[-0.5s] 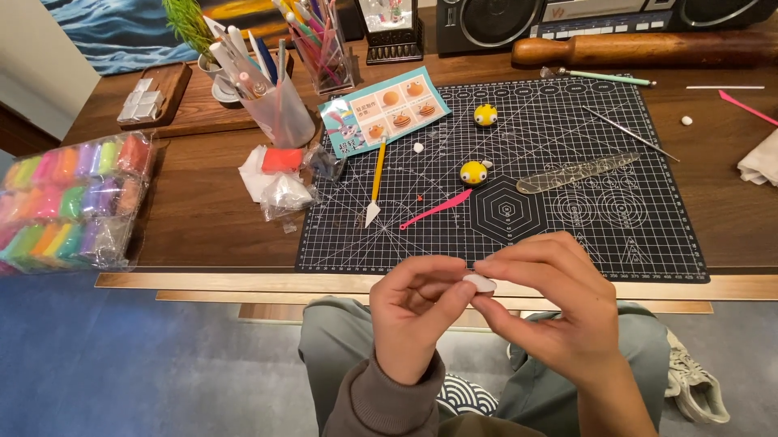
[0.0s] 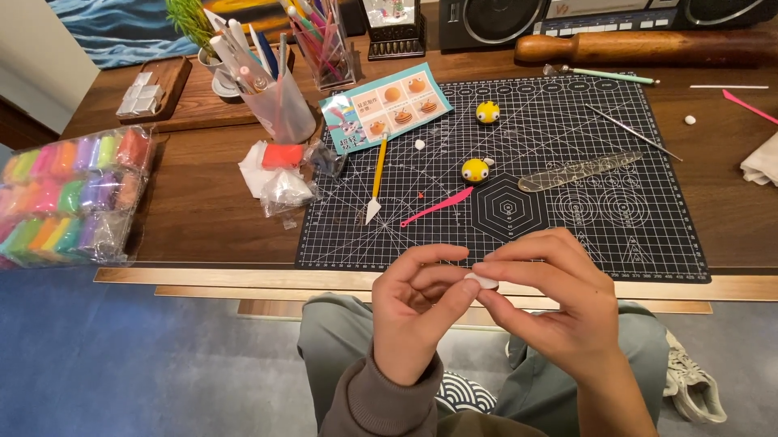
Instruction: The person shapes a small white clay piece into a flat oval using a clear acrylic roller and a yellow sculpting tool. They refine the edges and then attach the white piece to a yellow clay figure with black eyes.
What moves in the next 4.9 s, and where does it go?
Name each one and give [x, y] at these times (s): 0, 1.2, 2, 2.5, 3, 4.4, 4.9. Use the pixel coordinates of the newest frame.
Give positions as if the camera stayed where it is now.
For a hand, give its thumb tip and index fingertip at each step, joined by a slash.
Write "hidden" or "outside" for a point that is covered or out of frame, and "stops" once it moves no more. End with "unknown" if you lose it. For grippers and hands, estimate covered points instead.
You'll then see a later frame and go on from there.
flat white clay oval: [483, 282] [480, 284] [483, 285] [479, 282] [432, 233] [458, 227] [459, 227]
yellow and black clay bee: [475, 170] [475, 170] [475, 170] [475, 170] [475, 170] [491, 233] [497, 233]
left hand: [474, 285]/[463, 256] [470, 282]/[461, 253] [464, 283]/[455, 253] [476, 290]/[459, 254] [433, 243]/[425, 224] [456, 238]/[443, 213] [456, 235]/[445, 212]
right hand: [476, 286]/[480, 268] [474, 291]/[478, 271] [478, 294]/[482, 273] [477, 292]/[479, 268] [482, 198]/[472, 148] [493, 262]/[497, 215] [501, 260]/[505, 210]

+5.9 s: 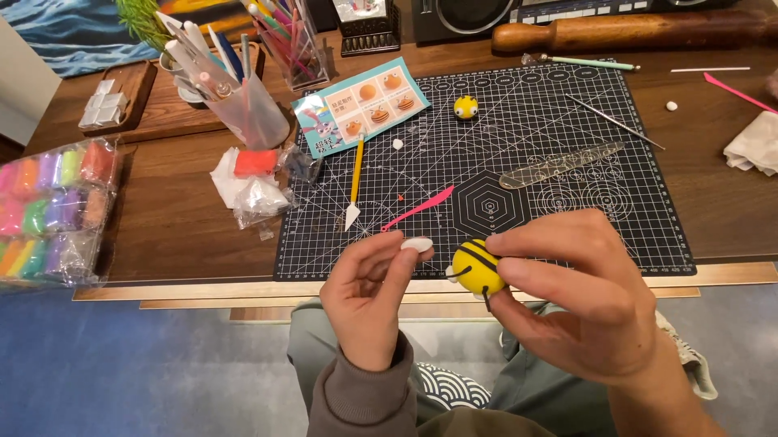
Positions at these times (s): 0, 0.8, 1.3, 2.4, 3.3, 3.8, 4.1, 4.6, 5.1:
flat white clay oval: [417, 244] [416, 241] [423, 239] [443, 230] [485, 343] [493, 415] outside outside outside
yellow and black clay bee: [479, 266] [477, 209] [472, 209] [468, 207] [455, 201] stops
left hand: [412, 254]/[401, 238] [410, 247]/[407, 235] [418, 245]/[414, 230] [446, 240]/[438, 217] [471, 353]/[462, 319] [482, 419]/[467, 382] outside/[475, 422] outside outside
right hand: [490, 285]/[519, 273] [454, 222]/[484, 200] [481, 231]/[476, 202] [473, 230]/[475, 198] [489, 340]/[490, 336] [492, 426]/[497, 408] outside outside outside

